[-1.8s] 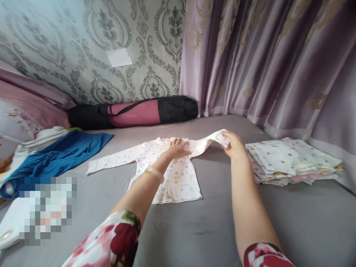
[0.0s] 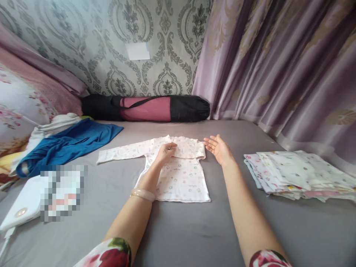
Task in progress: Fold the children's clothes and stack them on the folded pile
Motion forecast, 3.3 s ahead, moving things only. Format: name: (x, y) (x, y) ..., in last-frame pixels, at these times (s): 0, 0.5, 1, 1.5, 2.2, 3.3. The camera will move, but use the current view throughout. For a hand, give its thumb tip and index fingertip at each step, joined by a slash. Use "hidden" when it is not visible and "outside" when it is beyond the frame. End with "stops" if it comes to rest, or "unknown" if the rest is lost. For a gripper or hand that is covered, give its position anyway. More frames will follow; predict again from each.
white patterned long-sleeved baby shirt: (178, 171) (176, 169) (176, 170) (176, 170) (176, 171) (169, 171)
left hand: (176, 149)/(178, 146) (162, 143)/(164, 138) (160, 149)/(162, 142) (158, 150)/(163, 143) (157, 152)/(162, 143) (142, 144)/(142, 142)
right hand: (217, 135)/(210, 137) (205, 142)/(201, 141) (195, 155)/(194, 146) (194, 151)/(195, 144) (185, 145)/(193, 140) (165, 146)/(169, 139)

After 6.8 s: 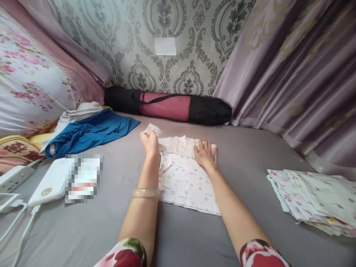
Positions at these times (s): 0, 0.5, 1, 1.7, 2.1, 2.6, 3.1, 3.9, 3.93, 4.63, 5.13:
left hand: (151, 130)/(149, 133) (179, 131)/(178, 131) (200, 149)/(201, 141) (169, 150)/(173, 142) (182, 146)/(183, 140) (183, 147)/(179, 142) (180, 145)/(173, 140) (187, 147)/(182, 140) (186, 146)/(182, 139) (182, 145)/(176, 139) (179, 146)/(173, 140)
right hand: (196, 146)/(200, 141) (199, 140)/(190, 143) unknown

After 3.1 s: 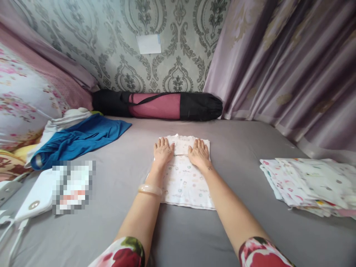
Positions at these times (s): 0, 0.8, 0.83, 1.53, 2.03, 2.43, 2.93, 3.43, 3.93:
left hand: (173, 144)/(166, 139) (180, 145)/(175, 138) (179, 144)/(174, 137) (175, 143)/(169, 138) (172, 144)/(166, 139) (169, 142)/(164, 139) (154, 163)/(149, 157) (148, 199)/(153, 187) (145, 188)/(150, 183)
right hand: (190, 146)/(196, 140) (185, 147)/(185, 139) (186, 146)/(186, 138) (192, 144)/(194, 138) (196, 145)/(201, 140) (209, 145)/(209, 141) (217, 175)/(214, 171) (221, 211)/(212, 197) (221, 198)/(217, 198)

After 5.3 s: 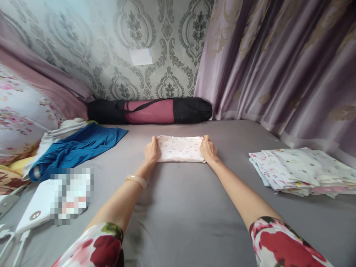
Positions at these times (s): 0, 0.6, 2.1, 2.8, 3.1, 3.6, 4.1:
left hand: (158, 141)/(157, 141) (157, 147)/(154, 153) (173, 148)/(174, 143) (175, 148)/(173, 142) (171, 147)/(167, 142) (166, 146)/(160, 142) (169, 145)/(164, 140)
right hand: (203, 141)/(203, 139) (206, 146)/(205, 154) (181, 147)/(178, 142) (179, 149)/(179, 142) (186, 147)/(189, 140) (194, 145)/(198, 140) (191, 144)/(195, 139)

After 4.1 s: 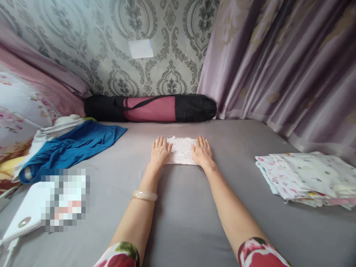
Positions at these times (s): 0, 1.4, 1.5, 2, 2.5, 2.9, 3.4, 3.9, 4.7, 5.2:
left hand: (170, 145)/(165, 140) (174, 148)/(169, 142) (174, 148)/(170, 142) (181, 150)/(176, 143) (178, 147)/(176, 142) (160, 144)/(161, 142) (155, 149)/(157, 144) (153, 146)/(154, 143) (150, 143)/(153, 143) (147, 142)/(150, 143)
right hand: (193, 146)/(198, 139) (188, 148)/(191, 141) (188, 148)/(191, 141) (185, 149)/(187, 141) (183, 148)/(185, 140) (176, 149)/(178, 141) (173, 148)/(176, 141) (168, 148)/(172, 141) (161, 149)/(165, 141) (153, 150)/(155, 141)

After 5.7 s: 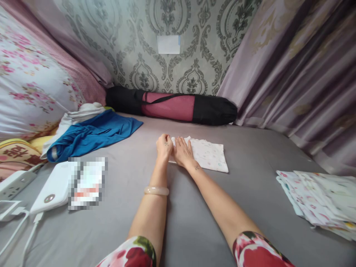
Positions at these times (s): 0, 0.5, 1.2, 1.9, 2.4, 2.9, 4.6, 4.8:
left hand: (169, 137)/(171, 137) (179, 149)/(183, 142) (186, 148)/(189, 145) (187, 150)/(188, 147) (187, 150)/(188, 147) (188, 148)/(185, 143) (180, 143)/(182, 140) unknown

